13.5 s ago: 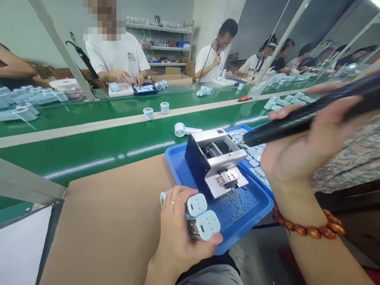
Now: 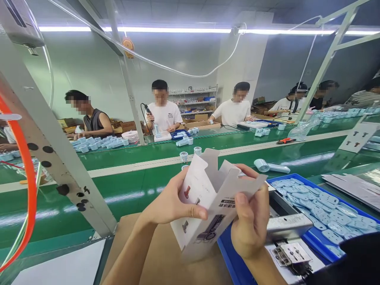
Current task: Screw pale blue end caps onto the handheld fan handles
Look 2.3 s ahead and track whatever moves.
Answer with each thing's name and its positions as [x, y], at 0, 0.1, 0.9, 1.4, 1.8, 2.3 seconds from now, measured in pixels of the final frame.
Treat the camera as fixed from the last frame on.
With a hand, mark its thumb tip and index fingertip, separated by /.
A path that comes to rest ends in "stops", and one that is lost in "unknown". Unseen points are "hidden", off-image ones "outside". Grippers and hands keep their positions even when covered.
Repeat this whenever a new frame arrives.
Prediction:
white printed packaging box: [209, 206] [213, 198] [220, 205] [199, 220] [206, 214] [205, 196]
left hand: [215, 216]/[206, 173] [216, 201]/[204, 175] [221, 224]/[222, 163] [217, 212]/[212, 184] [222, 207]/[226, 187] [219, 225]/[207, 197]
right hand: [236, 189]/[234, 175] [230, 184]/[239, 169] [224, 204]/[240, 180] [224, 201]/[233, 215] [228, 203]/[222, 203] [223, 213]/[222, 198]

